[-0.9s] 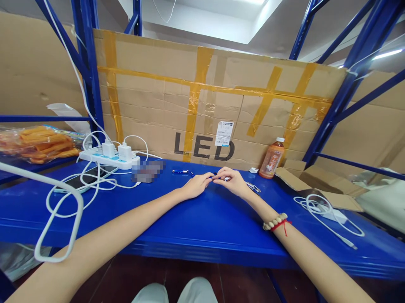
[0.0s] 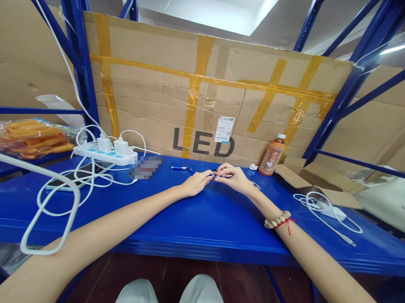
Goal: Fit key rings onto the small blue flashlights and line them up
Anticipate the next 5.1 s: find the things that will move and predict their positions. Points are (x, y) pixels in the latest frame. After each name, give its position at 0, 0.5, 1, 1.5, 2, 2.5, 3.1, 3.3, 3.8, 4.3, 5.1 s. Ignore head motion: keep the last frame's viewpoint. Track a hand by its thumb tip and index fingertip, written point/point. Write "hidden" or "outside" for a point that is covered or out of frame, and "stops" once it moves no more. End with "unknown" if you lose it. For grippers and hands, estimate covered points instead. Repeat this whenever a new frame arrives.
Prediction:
right hand: (215, 180)/(215, 178) (216, 182)/(218, 183) (213, 177)/(220, 183) (214, 176)/(218, 181) (227, 174)/(229, 177) (219, 173)/(218, 166) (221, 173)/(218, 171) (222, 174)/(218, 172) (219, 178)/(217, 170) (221, 177)/(217, 174) (222, 179)/(219, 174)

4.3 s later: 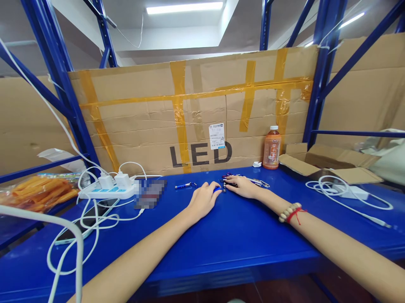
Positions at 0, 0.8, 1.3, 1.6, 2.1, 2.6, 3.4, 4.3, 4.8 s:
right hand: (226, 186)/(222, 183) (228, 187)/(224, 183) (230, 187)/(226, 186) (225, 182)/(221, 181) (224, 190)/(220, 191) (224, 190)/(219, 188) (224, 191)/(219, 187) (222, 192)/(219, 193) (221, 195)/(218, 191)

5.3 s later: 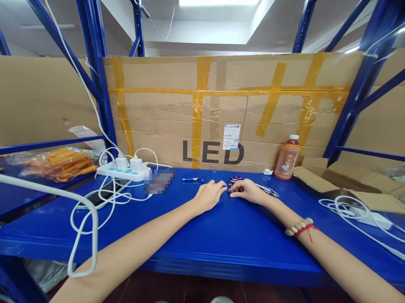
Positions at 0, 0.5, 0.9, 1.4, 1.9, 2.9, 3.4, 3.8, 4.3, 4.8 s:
right hand: (229, 196)/(229, 194) (227, 193)/(231, 192) (229, 184)/(230, 185) (229, 182)/(227, 181) (228, 185)/(225, 183) (230, 189)/(228, 188) (230, 192)/(232, 193) (227, 188)/(231, 192) (227, 187)/(227, 188) (230, 181)/(226, 182)

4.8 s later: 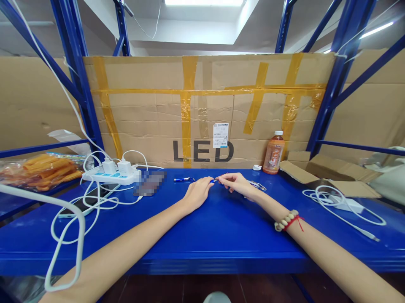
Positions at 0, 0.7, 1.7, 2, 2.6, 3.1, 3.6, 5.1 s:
small blue flashlight: (213, 181) (210, 183) (208, 182) (209, 181) (209, 182) (209, 181) (207, 179) (202, 177)
metal key ring with clasp: hidden hidden hidden hidden hidden (233, 178) (236, 174) (215, 178)
left hand: (213, 183)/(215, 182) (214, 182)/(211, 186) (213, 181)/(210, 184) (213, 181)/(210, 185) (214, 181)/(211, 185) (213, 181)/(211, 185) (210, 178)/(209, 187) (213, 175)/(205, 182)
right hand: (218, 178)/(215, 180) (243, 174)/(239, 172) (238, 175)/(239, 178) (236, 177)/(235, 177) (236, 182)/(234, 181) (237, 182)/(233, 179) (236, 175)/(235, 171) (215, 179)/(216, 179)

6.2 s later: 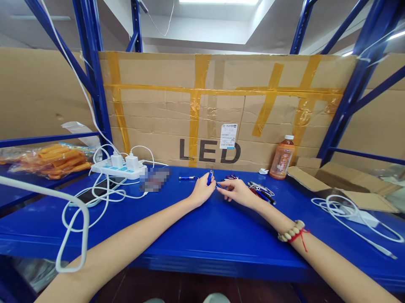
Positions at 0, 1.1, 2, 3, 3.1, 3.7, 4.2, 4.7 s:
small blue flashlight: (209, 178) (216, 188) (211, 187) (207, 188) (199, 184) (185, 181) stops
metal key ring with clasp: (217, 185) (222, 174) (219, 178) (212, 189) (203, 184) (198, 181) stops
left hand: (214, 181)/(212, 183) (223, 176)/(225, 188) (218, 174)/(214, 185) (209, 185)/(206, 185) (203, 182)/(200, 183) (191, 180)/(195, 176) (211, 189)/(214, 190) (213, 190)/(215, 191)
right hand: (217, 190)/(213, 191) (227, 173)/(220, 169) (222, 178)/(216, 174) (229, 181)/(225, 178) (237, 176)/(233, 173) (257, 177)/(253, 172) (229, 186)/(230, 180) (230, 186)/(228, 181)

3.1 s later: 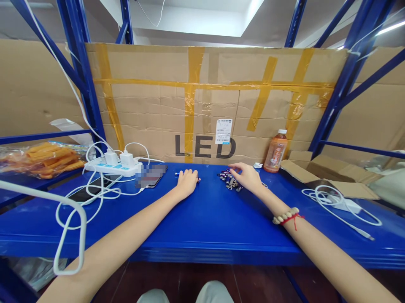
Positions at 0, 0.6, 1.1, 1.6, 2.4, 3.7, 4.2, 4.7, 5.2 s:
small blue flashlight: (195, 179) (181, 177) stops
metal key ring with clasp: (199, 179) (194, 176) stops
left hand: (199, 177)/(196, 178) (187, 175)/(191, 171) (207, 184)/(210, 185) (208, 185)/(211, 185) (207, 185)/(210, 185) (210, 182)/(217, 182) (209, 184)/(214, 186) (213, 184)/(215, 183) (214, 180)/(213, 181)
right hand: (232, 170)/(229, 167) (251, 170)/(248, 167) (225, 180)/(225, 175) (225, 181)/(224, 176) (226, 183)/(226, 177) (221, 185)/(220, 186) (226, 182)/(223, 175) (235, 175)/(231, 172) (239, 171)/(246, 181)

